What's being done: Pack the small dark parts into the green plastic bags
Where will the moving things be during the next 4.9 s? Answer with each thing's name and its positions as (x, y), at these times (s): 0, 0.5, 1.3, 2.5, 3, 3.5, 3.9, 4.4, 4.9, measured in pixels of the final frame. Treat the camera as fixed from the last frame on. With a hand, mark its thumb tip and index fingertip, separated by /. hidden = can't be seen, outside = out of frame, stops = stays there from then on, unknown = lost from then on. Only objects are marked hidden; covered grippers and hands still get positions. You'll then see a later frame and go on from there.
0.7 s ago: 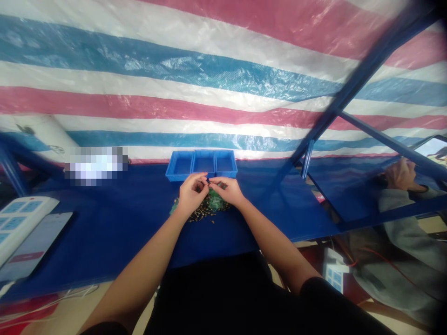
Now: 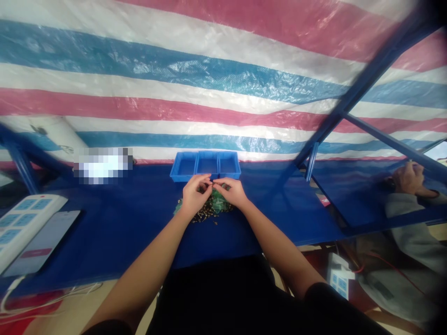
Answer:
small dark part: (212, 181) (212, 182) (212, 182) (212, 182) (212, 182) (212, 182) (211, 182) (211, 182) (202, 175)
left hand: (211, 186)/(211, 176) (211, 186)/(212, 177) (211, 187)/(212, 178) (210, 186)/(210, 177) (211, 186)/(212, 178) (211, 187)/(212, 178) (211, 186)/(212, 178) (211, 185)/(211, 178) (201, 183)/(203, 177)
right hand: (215, 187)/(213, 182) (215, 187)/(214, 182) (215, 186)/(213, 182) (216, 186)/(214, 181) (216, 186)/(214, 182) (215, 187)/(213, 183) (216, 188)/(213, 183) (215, 187)/(213, 183) (221, 177)/(218, 172)

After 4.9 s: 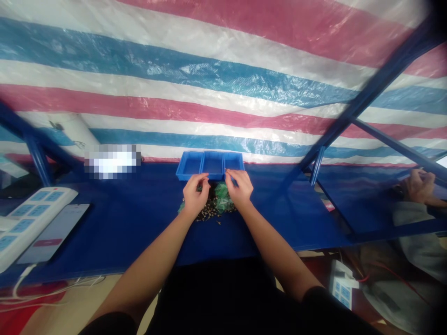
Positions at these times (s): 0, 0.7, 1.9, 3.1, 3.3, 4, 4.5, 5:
left hand: (206, 182)/(209, 177) (196, 177)/(194, 170) (218, 185)/(218, 184) (215, 183)/(213, 181) (215, 183)/(212, 173) (216, 183)/(216, 182) (210, 178)/(206, 172) (213, 181)/(213, 180)
right hand: (227, 177)/(223, 173) (242, 181)/(240, 182) (224, 185)/(228, 182) (224, 183)/(223, 181) (224, 184)/(224, 178) (224, 184)/(221, 175) (221, 187)/(221, 184) (226, 179)/(226, 181)

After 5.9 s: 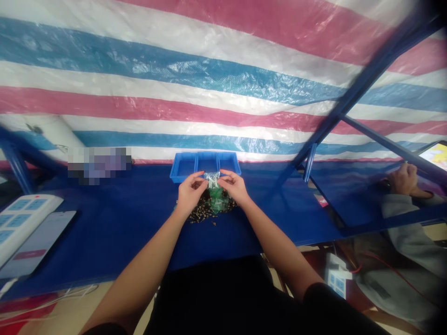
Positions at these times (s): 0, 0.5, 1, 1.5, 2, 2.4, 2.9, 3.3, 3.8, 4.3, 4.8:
small green plastic bag: (212, 181) (213, 181) (213, 181) (213, 181) (212, 181) (212, 181) (211, 181) (213, 182) (187, 165) stops
left hand: (208, 183)/(204, 174) (208, 183)/(207, 183) (209, 183)/(207, 182) (207, 182)/(207, 179) (206, 181)/(206, 179) (205, 181)/(205, 179) (205, 181)/(205, 180) (211, 185)/(208, 182) (185, 173)/(189, 172) (202, 190)/(202, 189) (210, 199)/(209, 195)
right hand: (219, 182)/(219, 173) (219, 181)/(220, 181) (219, 182)/(221, 179) (220, 181)/(220, 180) (219, 182)/(219, 180) (219, 182)/(218, 178) (219, 181)/(218, 181) (220, 182)/(217, 180) (220, 180)/(217, 182) (220, 181)/(217, 182) (224, 182)/(222, 183)

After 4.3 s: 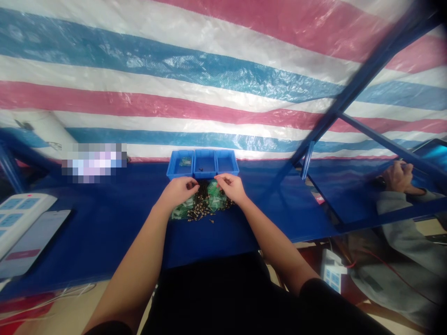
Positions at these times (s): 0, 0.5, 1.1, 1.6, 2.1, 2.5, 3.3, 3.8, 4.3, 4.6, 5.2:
left hand: (199, 188)/(199, 187) (208, 197)/(207, 193) (205, 187)/(204, 188) (207, 182)/(206, 181) stops

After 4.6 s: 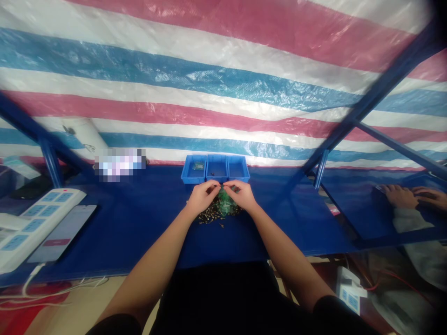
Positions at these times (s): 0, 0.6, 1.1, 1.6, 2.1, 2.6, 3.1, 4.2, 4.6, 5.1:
small dark part: (221, 185) (222, 184) (222, 185) (222, 186) (222, 185) (222, 185) (237, 175) (241, 173) hidden hidden
right hand: (226, 189)/(224, 185) (226, 188)/(224, 183) (226, 188)/(224, 184) (226, 188)/(224, 183) (226, 188)/(224, 184) (226, 188)/(224, 184) (237, 176)/(238, 171) (243, 177)/(241, 172) (245, 194)/(243, 195) (245, 200)/(244, 199)

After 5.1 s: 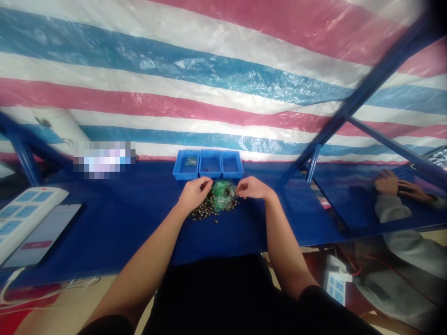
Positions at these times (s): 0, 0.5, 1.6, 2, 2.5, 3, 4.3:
small dark part: (236, 193) (217, 184) stops
right hand: (239, 195)/(238, 195) (220, 186)/(218, 183) stops

